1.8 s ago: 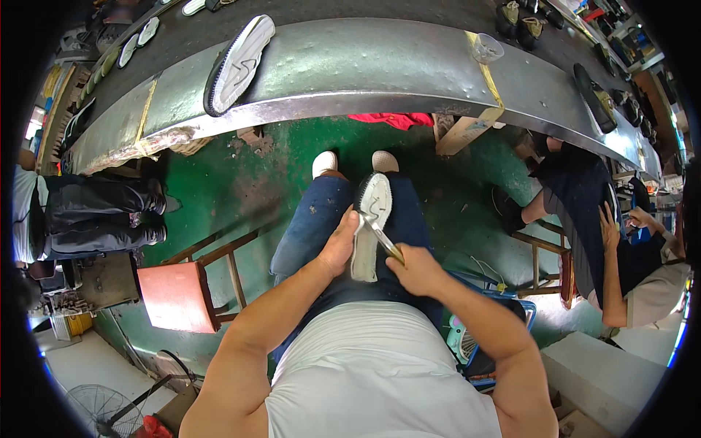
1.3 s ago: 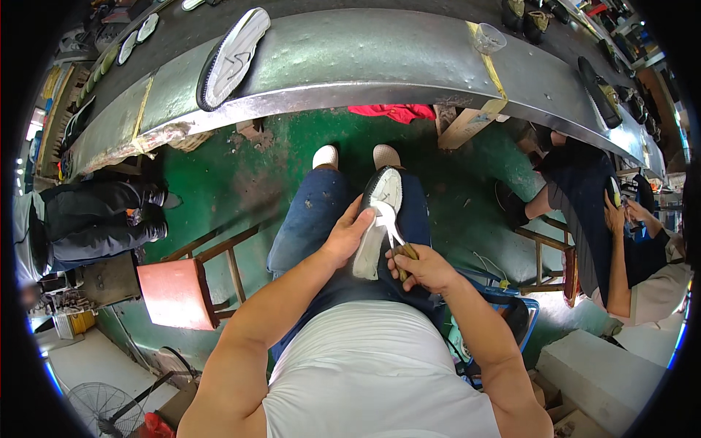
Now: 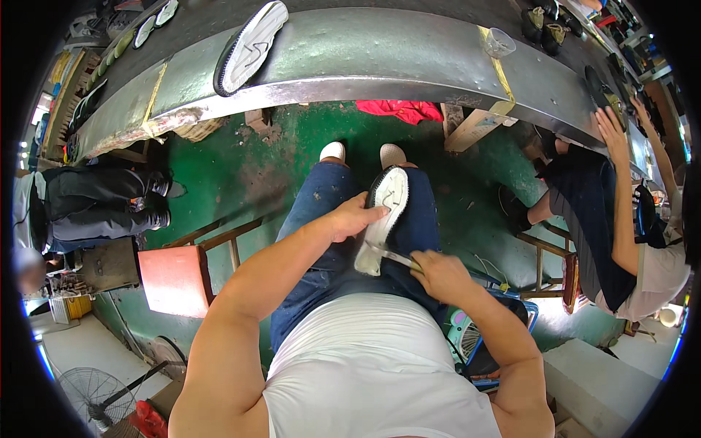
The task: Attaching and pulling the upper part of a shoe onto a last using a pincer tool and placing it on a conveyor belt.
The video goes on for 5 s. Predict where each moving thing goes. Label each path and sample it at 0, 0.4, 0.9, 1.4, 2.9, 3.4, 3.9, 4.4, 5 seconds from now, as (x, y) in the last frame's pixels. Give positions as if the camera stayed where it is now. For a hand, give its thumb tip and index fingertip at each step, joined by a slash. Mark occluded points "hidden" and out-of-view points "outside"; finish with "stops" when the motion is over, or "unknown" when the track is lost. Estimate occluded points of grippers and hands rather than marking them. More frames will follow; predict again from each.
metal lasting pincers: (394, 257) (420, 263) (403, 211) (425, 225) (401, 232) (397, 225) (388, 211) (382, 218) (395, 202)
black shoe on a last: (381, 219) (390, 225) (387, 221) (384, 39) outside stops
black shoe on a last: (250, 48) (250, 48) (250, 48) (250, 48) (362, 224) (364, 226) (360, 224) (359, 227) (366, 224)
left hand: (388, 211)/(385, 204) (379, 250)/(364, 218) (384, 251)/(364, 210) (355, 61)/(349, 56) (364, 196)/(363, 166) (363, 189)/(361, 164) (356, 185)/(357, 165) (352, 192)/(356, 169) (358, 194)/(359, 167)
right hand: (415, 273)/(418, 260) (429, 288)/(434, 288) (407, 228)/(415, 235) (431, 237)/(420, 248) (403, 265)/(401, 255) (402, 254)/(393, 254) (387, 229)/(392, 230) (392, 244)/(399, 234) (391, 226)/(406, 226)

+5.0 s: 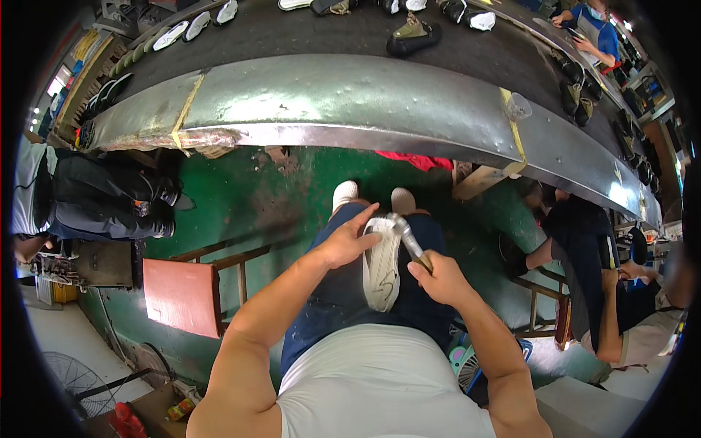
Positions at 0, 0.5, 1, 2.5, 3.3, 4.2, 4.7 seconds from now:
metal lasting pincers: (413, 245) (427, 216) (447, 260) (404, 279) (429, 239) (444, 276) (435, 277)
black shoe on a last: (381, 263) (394, 264) (406, 263) (398, 254) (405, 257) (412, 240) (399, 262)
left hand: (379, 235)/(380, 210) (376, 267)/(393, 233) (387, 292)/(390, 250) (370, 244)/(377, 246) (399, 267)/(408, 240) (395, 243)/(389, 207) (395, 264)/(390, 237)
right hand: (409, 267)/(421, 267) (417, 246)/(417, 241) (444, 288)/(448, 277) (413, 305)/(416, 295) (429, 253)/(434, 256) (434, 298)/(432, 288) (439, 304)/(437, 299)

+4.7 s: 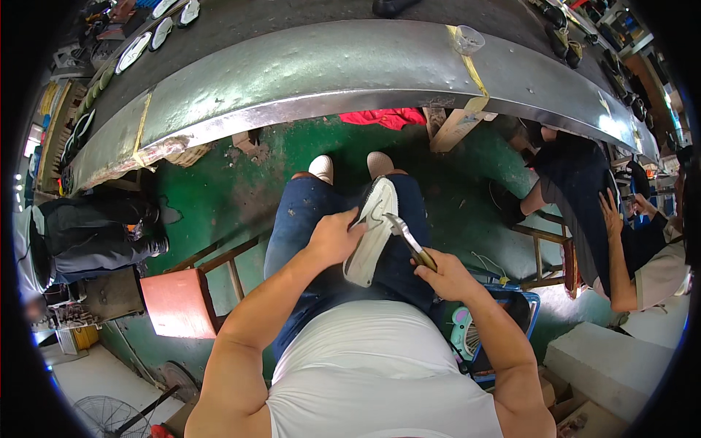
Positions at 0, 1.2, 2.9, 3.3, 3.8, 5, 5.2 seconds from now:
metal lasting pincers: (411, 241) (390, 240) (400, 280) (414, 270) (421, 252) (415, 226) (421, 213)
black shoe on a last: (370, 231) (370, 228) (380, 233) (381, 233) (361, 222) (389, 18) (405, 1)
left hand: (366, 233)/(358, 207) (367, 210)/(363, 201) (381, 242)/(364, 208) (374, 266)/(353, 224) (352, 243)/(347, 213) outside/(393, 14) outside
right hand: (420, 269)/(418, 264) (384, 256)/(382, 261) (417, 290)/(421, 282) (426, 290)/(432, 292) (414, 271)/(424, 274) (413, 248)/(425, 243) (414, 231)/(427, 230)

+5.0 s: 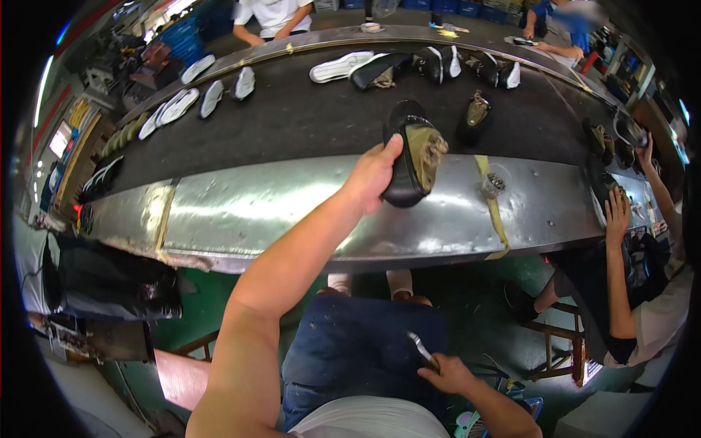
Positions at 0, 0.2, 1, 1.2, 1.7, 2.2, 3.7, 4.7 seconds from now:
metal lasting pincers: (424, 351) (430, 340) (432, 322) hidden hidden hidden (397, 374) (395, 360)
black shoe on a last: (412, 153) (427, 119) (458, 110) stops
black shoe on a last: (380, 70) (380, 70) (388, 66) (385, 66) (403, 175) (397, 175) stops
black shoe on a last: (340, 67) (340, 67) (340, 67) (340, 67) (340, 67) (356, 68) (368, 371) (362, 358)
left hand: (396, 135)/(415, 147) (413, 98)/(427, 114) (382, 84)/(353, 64) (378, 69)/(371, 78) (352, 162)/(387, 137) (342, 78)/(322, 69) (363, 351)/(368, 322) (357, 332)/(356, 314)
right hand: (420, 372)/(432, 365) (422, 359)/(435, 354) (421, 324)/(421, 324) (423, 325)/(421, 322) (421, 328)/(419, 326) (420, 318)/(418, 320) (395, 398)/(388, 390) (392, 384)/(399, 373)

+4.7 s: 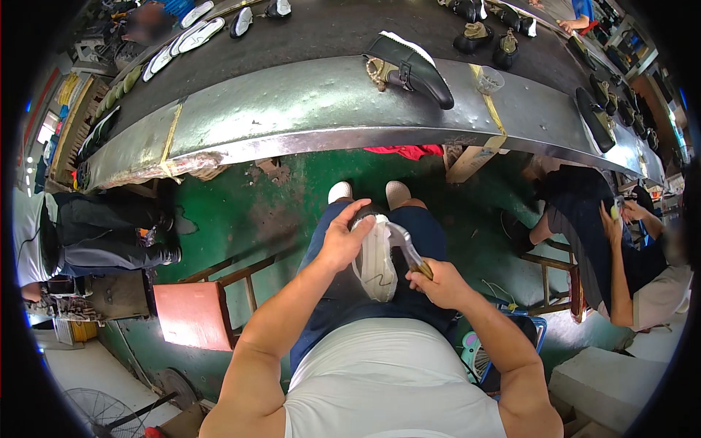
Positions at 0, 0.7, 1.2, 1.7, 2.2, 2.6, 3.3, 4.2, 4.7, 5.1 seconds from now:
metal lasting pincers: (410, 252) (401, 237) (416, 236) (417, 250) (406, 229) (446, 190) (431, 217) (408, 280) (412, 272) (394, 276)
black shoe on a last: (375, 254) (375, 256) (376, 254) (395, 269) (394, 262) (401, 251) (399, 257) (403, 256) (407, 259) (393, 249)
left hand: (371, 220)/(370, 203) (372, 214)/(367, 201) (370, 224)/(364, 200) (396, 300)/(385, 252) (395, 286)/(379, 243) (398, 254)/(387, 218) (377, 254)/(386, 256) (398, 289)/(389, 250) (383, 250)/(402, 251) (363, 243)/(373, 247)
right hand: (409, 277)/(414, 269) (392, 268)/(403, 248) (405, 263)/(405, 252) (405, 270)/(404, 248) (401, 250)/(399, 238) (414, 230)/(438, 203) (421, 243)/(421, 231) (428, 286)/(429, 277) (434, 295)/(442, 286) (400, 297)/(408, 290)

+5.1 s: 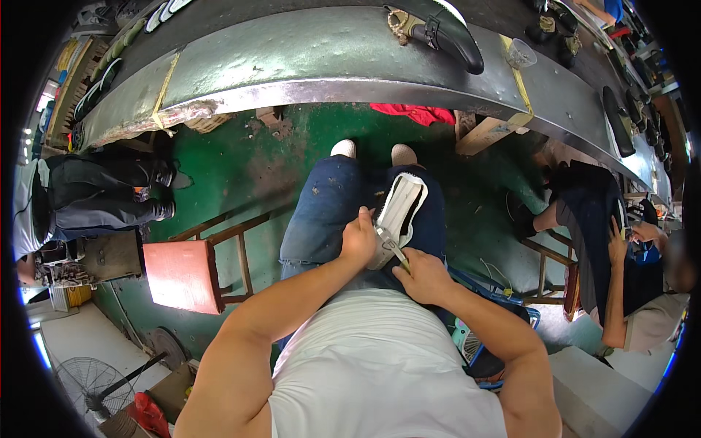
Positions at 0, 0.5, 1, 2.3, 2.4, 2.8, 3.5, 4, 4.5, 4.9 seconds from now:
metal lasting pincers: (394, 247) (424, 228) (419, 203) (447, 241) (443, 241) (427, 237) (407, 236) (434, 209) (428, 224) (419, 259)
black shoe on a last: (396, 218) (407, 222) (401, 220) (395, 221) (396, 231) (405, 231) (390, 223) (395, 225) stops
left hand: (364, 208)/(373, 213) (394, 230)/(399, 202) (396, 240)/(401, 206) (422, 177)/(412, 165) (407, 215)/(405, 193) (393, 224)/(387, 228) (389, 203)/(381, 195) (403, 209)/(389, 200) (405, 215)/(394, 202) (407, 216)/(395, 203)
right hand: (398, 270)/(408, 264) (433, 247)/(439, 240) (423, 219)/(434, 222) (440, 260)/(436, 254) (444, 258)/(440, 253) (439, 266)/(438, 263) (404, 249)/(403, 261) (440, 223)/(442, 236) (433, 241)/(439, 252) (429, 276)/(433, 268)

